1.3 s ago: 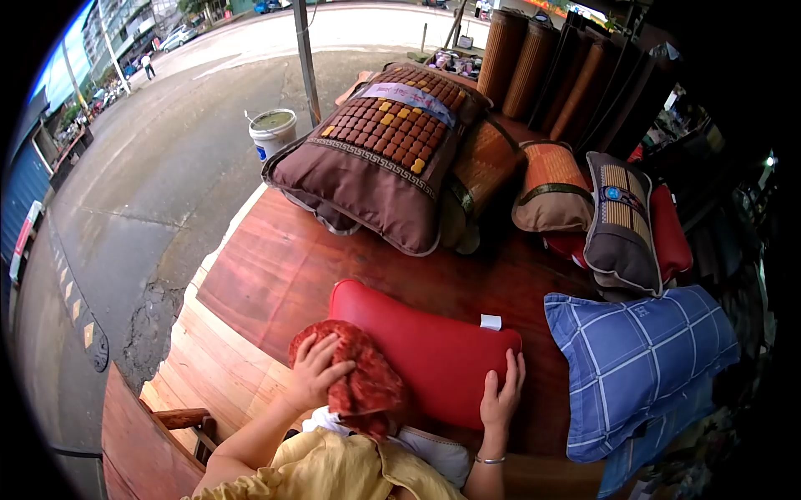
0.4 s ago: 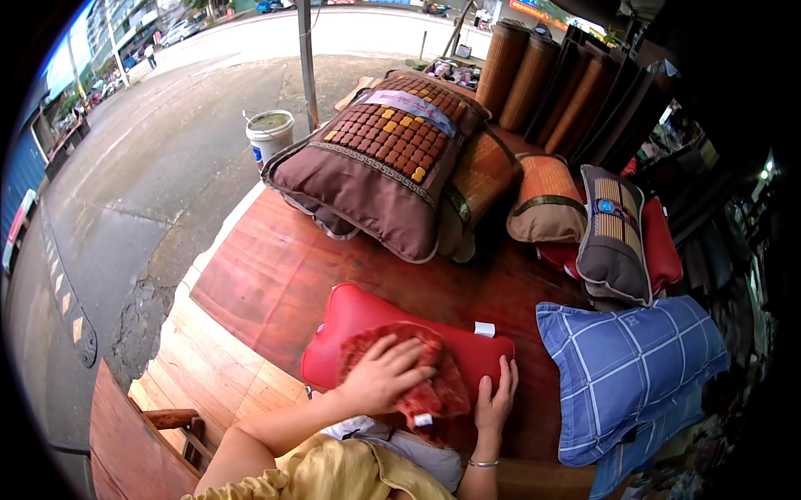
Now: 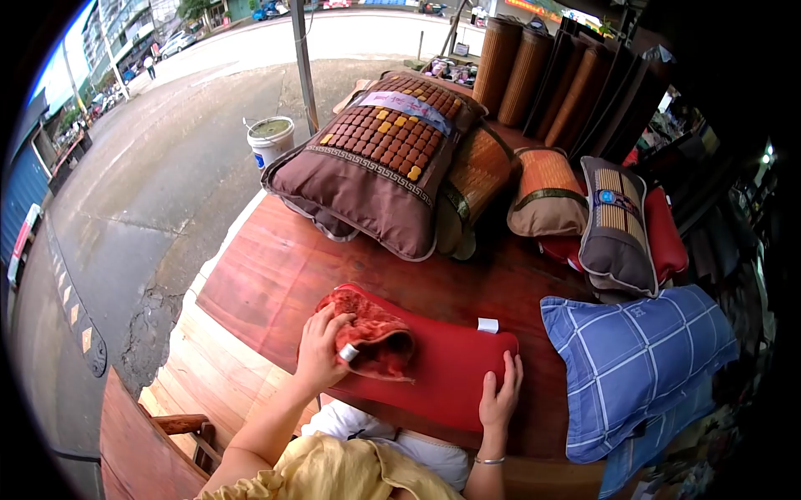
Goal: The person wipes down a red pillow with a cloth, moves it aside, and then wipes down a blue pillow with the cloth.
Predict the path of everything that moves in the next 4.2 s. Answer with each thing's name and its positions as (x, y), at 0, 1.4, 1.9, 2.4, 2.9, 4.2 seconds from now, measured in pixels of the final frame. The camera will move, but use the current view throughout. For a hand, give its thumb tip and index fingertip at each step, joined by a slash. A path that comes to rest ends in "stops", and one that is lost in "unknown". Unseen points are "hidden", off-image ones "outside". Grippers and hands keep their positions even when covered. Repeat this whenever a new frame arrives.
red-orange fuzzy cloth: (368, 336) (419, 376) (373, 349) (412, 370) (385, 361) (409, 366)
left hand: (357, 351)/(349, 316) (429, 407)/(447, 378) (373, 364)/(373, 331) (420, 397)/(435, 366) (388, 386)/(400, 347) (371, 345)/(376, 320)
right hand: (488, 374)/(507, 354) (489, 374)/(508, 354) (489, 375)/(507, 354) (489, 374)/(507, 354) (488, 375)/(507, 354) (407, 386)/(416, 356)

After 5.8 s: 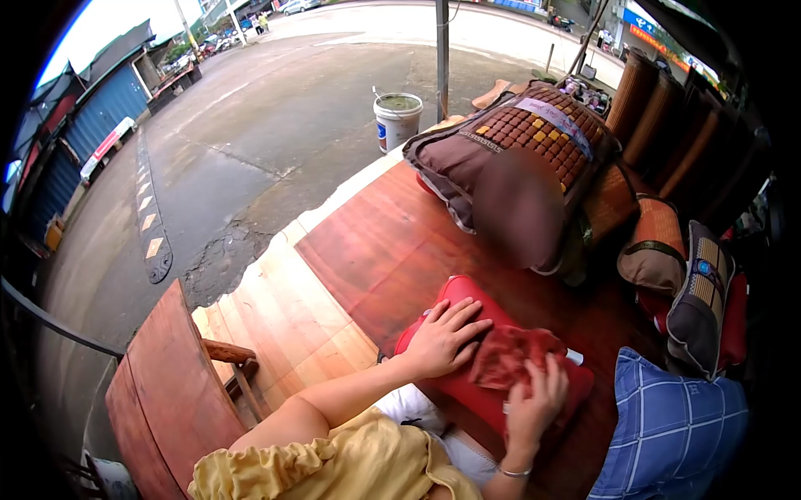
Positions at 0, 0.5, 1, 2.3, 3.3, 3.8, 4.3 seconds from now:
red-orange fuzzy cloth: (517, 361) (517, 357) (574, 385) (503, 368) (565, 387) (497, 362) (554, 379)
right hand: (524, 384)/(529, 366) (521, 380)/(529, 362) (575, 400)/(584, 387) (505, 393)/(513, 373) (567, 407)/(576, 392) (483, 382)/(486, 363) (549, 403)/(559, 387)

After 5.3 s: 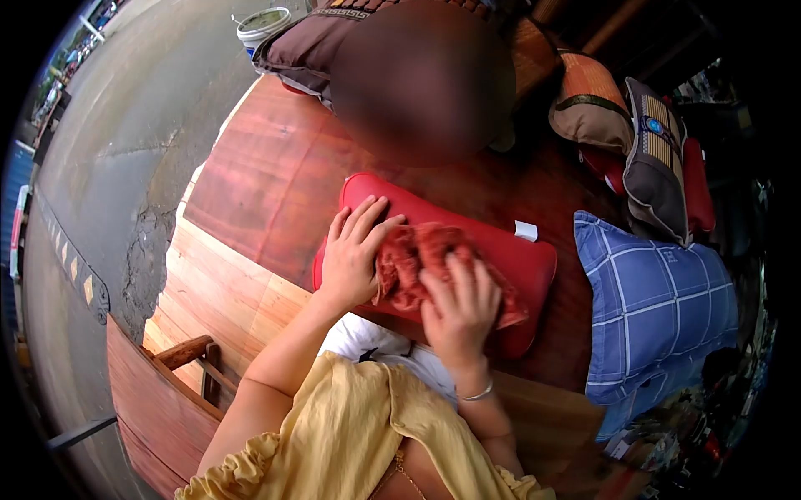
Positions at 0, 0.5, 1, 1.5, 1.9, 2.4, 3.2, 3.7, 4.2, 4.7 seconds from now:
red-orange fuzzy cloth: (438, 270) (530, 276) (441, 267) (507, 256) (474, 237) (509, 227) (538, 246) (504, 242) (461, 262) (532, 295)
right hand: (431, 295)/(427, 271) (538, 297)/(545, 279) (445, 294)/(444, 270) (512, 278)/(519, 260) (485, 260)/(486, 238) (514, 236)/(518, 221) (544, 266)/(548, 250) (505, 258)/(509, 239) (448, 288)/(448, 267) (528, 327)/(538, 305)

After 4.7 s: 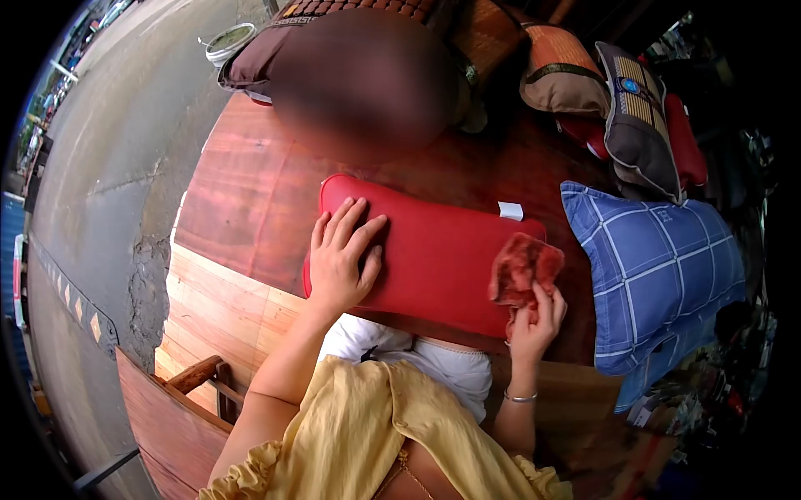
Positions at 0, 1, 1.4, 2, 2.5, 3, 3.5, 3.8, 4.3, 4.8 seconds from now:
red-orange fuzzy cloth: (524, 272) (498, 286) (435, 287) (479, 266) (510, 248) (441, 245) (524, 235) (422, 238) (530, 231) (448, 238)
right hand: (525, 306)/(532, 282) (499, 318)/(502, 294) (410, 319)/(400, 307) (458, 293)/(457, 268) (518, 267)/(523, 244) (389, 275)/(390, 247) (530, 250)/(535, 228) (377, 280)/(382, 247) (524, 242)/(536, 220) (444, 263)/(444, 237)

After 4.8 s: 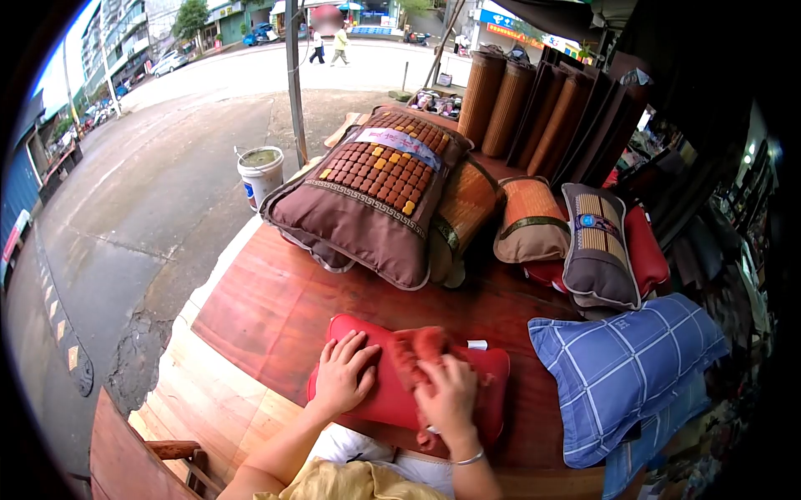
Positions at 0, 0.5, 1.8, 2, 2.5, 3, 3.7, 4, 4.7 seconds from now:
red-orange fuzzy cloth: (425, 366) (453, 369) (485, 367) (494, 369) (437, 374) (489, 368) (499, 364) (440, 365) (488, 356)
right hand: (421, 385)/(422, 366) (437, 387)/(438, 368) (482, 378)/(490, 361) (490, 377)/(499, 361) (434, 395)/(435, 375) (488, 377)/(495, 361) (495, 366)/(502, 351) (425, 374)/(427, 357) (487, 358)/(491, 343)

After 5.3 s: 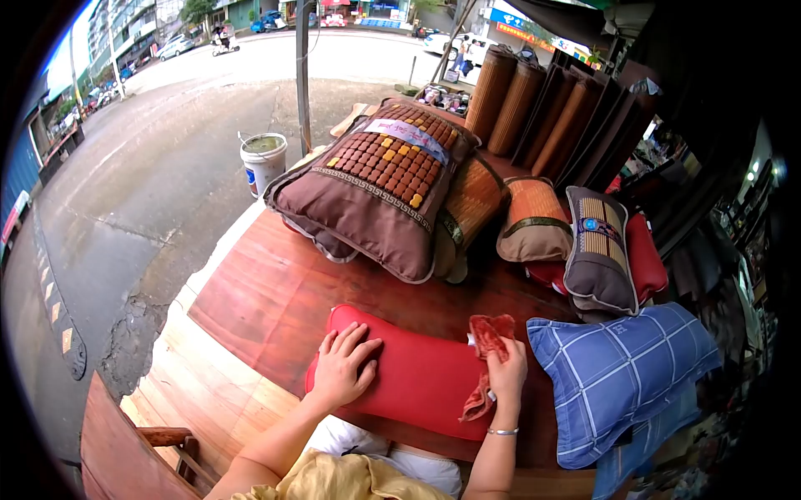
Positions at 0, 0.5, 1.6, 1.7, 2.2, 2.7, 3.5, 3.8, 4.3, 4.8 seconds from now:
red-orange fuzzy cloth: (491, 350) (419, 362) (468, 362) (491, 362) (413, 377) (493, 371) (504, 382) (423, 388) (507, 375) (500, 426)
right hand: (492, 351)/(497, 338) (400, 384)/(399, 364) (466, 376)/(472, 359) (490, 372)/(496, 357) (401, 402)/(397, 383) (487, 386)/(496, 369) (501, 394)/(509, 379) (415, 410)/(413, 394) (507, 380)/(512, 366) (500, 433)/(506, 419)

